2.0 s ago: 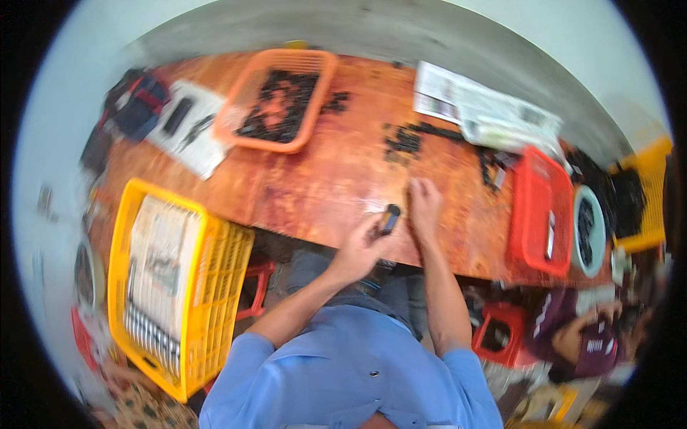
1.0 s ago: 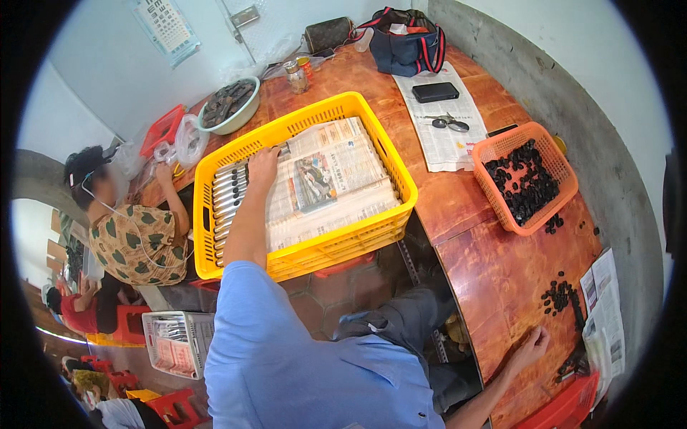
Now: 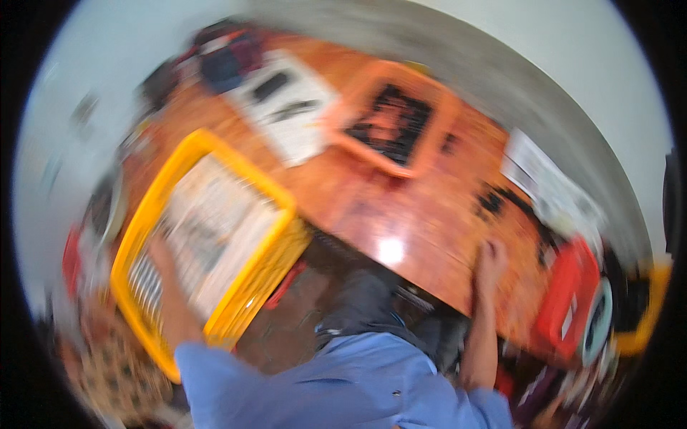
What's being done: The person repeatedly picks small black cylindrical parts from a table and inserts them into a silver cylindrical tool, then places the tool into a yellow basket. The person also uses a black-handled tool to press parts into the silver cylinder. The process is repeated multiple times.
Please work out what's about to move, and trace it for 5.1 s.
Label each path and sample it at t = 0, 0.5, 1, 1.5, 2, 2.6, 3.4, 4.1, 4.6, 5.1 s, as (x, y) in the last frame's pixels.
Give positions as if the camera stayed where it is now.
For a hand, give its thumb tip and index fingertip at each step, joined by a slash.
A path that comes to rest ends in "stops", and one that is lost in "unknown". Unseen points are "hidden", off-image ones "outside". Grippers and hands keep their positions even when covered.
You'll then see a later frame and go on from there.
silver cylinder with black cap: (568, 321) (568, 321) (568, 321) (568, 321) (568, 321) (570, 311) (526, 278) (454, 262) stops
left hand: (160, 239)/(163, 233) (180, 201)/(179, 193) (184, 196)/(179, 188) (186, 192)/(176, 182) (211, 165)/(198, 143) (423, 269)/(428, 257) (460, 271)/(462, 253) (456, 259)/(459, 249) (461, 257)/(465, 247) (462, 258)/(464, 245)
right hand: (486, 244)/(485, 241) (478, 241)/(480, 242) (477, 239)/(478, 240) (477, 238)/(476, 238) (477, 260)/(479, 253) (565, 315)/(568, 316) (514, 293)/(522, 283) outside/(516, 428) (536, 321)/(532, 324) (477, 219)/(481, 212)

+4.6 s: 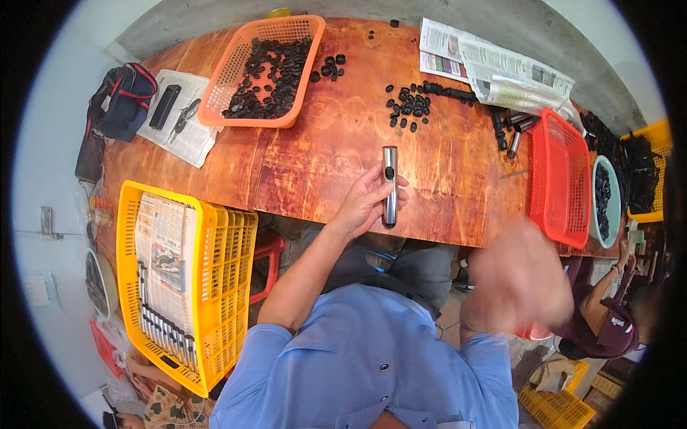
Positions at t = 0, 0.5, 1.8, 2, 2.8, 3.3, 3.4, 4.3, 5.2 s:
silver cylinder with black cap: (390, 187) (389, 185) (392, 199) (395, 200) (390, 188) (387, 201) (390, 213) (399, 227) (402, 230)
small black oval button: (413, 127) (404, 128) (415, 159) (417, 160) (397, 177) (394, 191) (395, 201) hidden hidden
left hand: (390, 181)/(395, 167) (394, 181)/(396, 164) (387, 205)/(401, 186) (389, 208)/(404, 191) (386, 179)/(397, 163) (384, 183)/(398, 184) (387, 190)/(401, 199) (404, 210)/(413, 221) (410, 217)/(414, 227)
right hand: (470, 256)/(462, 263) (405, 130)/(406, 120) (417, 163)/(420, 151) (418, 164)/(421, 152) (405, 183)/(405, 169) (397, 199)/(401, 184) (407, 194)/(412, 178) (417, 200)/(417, 180) (419, 207)/(422, 183)

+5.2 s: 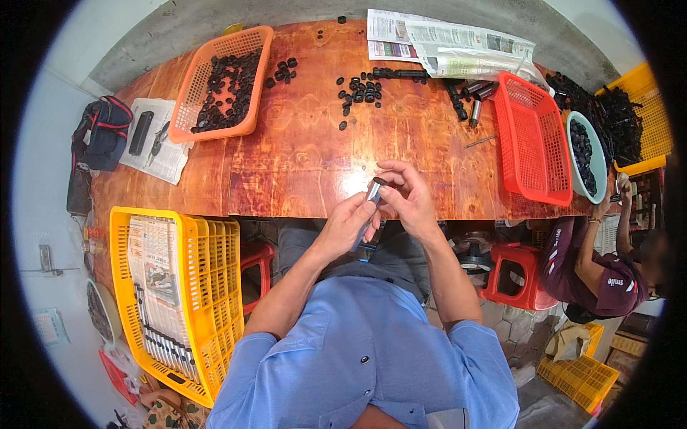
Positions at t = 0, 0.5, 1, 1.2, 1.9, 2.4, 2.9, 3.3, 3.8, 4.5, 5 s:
silver cylinder with black cap: (366, 212) (366, 205) (368, 192) (364, 177) (365, 177) (365, 180) (367, 180) (363, 181) (364, 183) (365, 174) (369, 198)
left hand: (372, 199)/(381, 209) (370, 204)/(376, 205) (371, 199)/(371, 180) (367, 188)/(369, 166) (367, 186)/(370, 166) (369, 187)/(368, 170) (368, 188)/(369, 171) (367, 187)/(366, 172) (365, 192)/(366, 176) (363, 176)/(368, 166) (365, 205)/(375, 183)
right hand: (380, 188)/(380, 165) (381, 192)/(379, 168) (390, 179)/(385, 162) (389, 170)/(383, 161) (387, 175)/(384, 165) (389, 180)/(386, 170) (385, 170)/(387, 162) (371, 146)/(383, 129) (369, 150)/(383, 128) (405, 137)/(399, 133) (370, 208)/(368, 186)

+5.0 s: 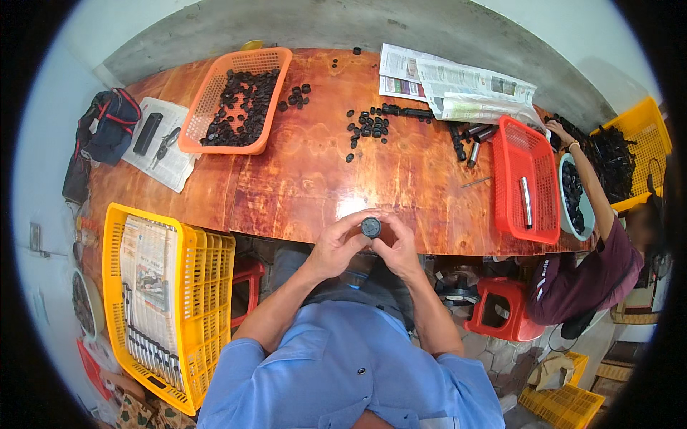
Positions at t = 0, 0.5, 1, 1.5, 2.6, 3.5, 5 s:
silver cylinder with black cap: (370, 230) (363, 237) (355, 251) (353, 254) (376, 267) (375, 250) (128, 302)
left hand: (367, 235)/(378, 216) (382, 233)/(379, 223) (380, 242)/(370, 259) (378, 241)/(369, 259) (401, 278)/(396, 254) (379, 265)/(378, 241) (132, 299)/(126, 293)
right hand: (369, 238)/(369, 217) (361, 251)/(363, 232) (348, 265)/(358, 267) (345, 262)/(355, 261) (350, 266)/(357, 260) (355, 254)/(356, 255) (354, 232)/(351, 230)

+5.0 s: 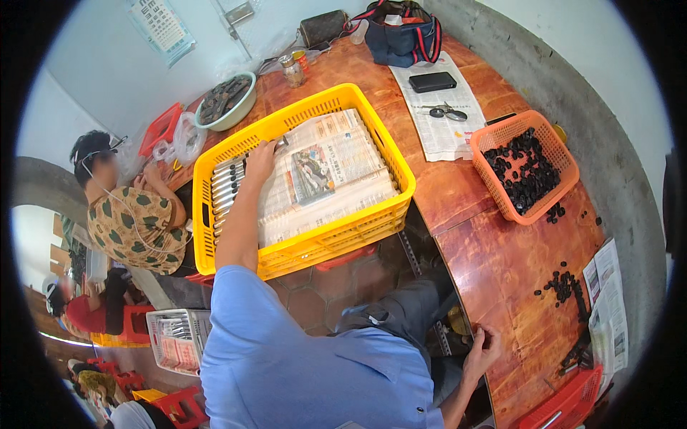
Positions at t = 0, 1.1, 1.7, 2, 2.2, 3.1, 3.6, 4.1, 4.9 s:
silver cylinder with black cap: (551, 424) (551, 424) (551, 424) (551, 424) (551, 424) (566, 421) (514, 333) (503, 330) (501, 314)
left hand: (274, 153)/(275, 144) (300, 152)/(285, 139) (288, 136)/(281, 126) (341, 115)/(342, 100) (407, 144)/(417, 131) (497, 331)/(504, 328) (510, 338)/(521, 327) (512, 328)/(516, 326) (511, 311)/(514, 309)
right hand: (481, 330)/(482, 327) (486, 325)/(487, 323) (471, 323)/(474, 319) (518, 366)/(523, 362) (554, 413)/(559, 412) (554, 422)/(556, 425) (496, 346)/(511, 345) (493, 342)/(500, 334) (534, 299)/(535, 297)

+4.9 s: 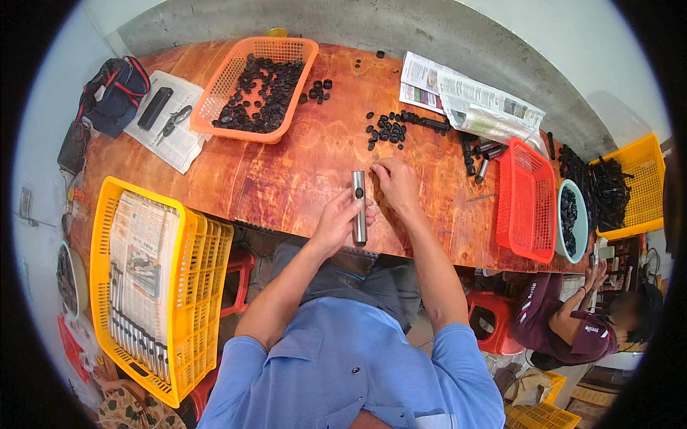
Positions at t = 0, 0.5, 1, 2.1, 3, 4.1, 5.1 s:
silver cylinder with black cap: (359, 207) (359, 208) (360, 208) (364, 244) (368, 252) (381, 247) (375, 206)
small black oval button: (372, 168) (388, 174) (381, 183) hidden hidden hidden hidden
left hand: (360, 198)/(365, 192) (362, 202)/(367, 194) (365, 205)/(368, 188) (365, 220)/(378, 234) (373, 229)/(383, 240) (384, 239)/(394, 240) (376, 215)/(380, 197)
right hand: (377, 165)/(378, 162) (392, 174)/(396, 167) (384, 190)/(387, 180) (381, 217)/(381, 209) (385, 222)/(380, 215) (402, 220)/(403, 203) (396, 208)/(393, 198)

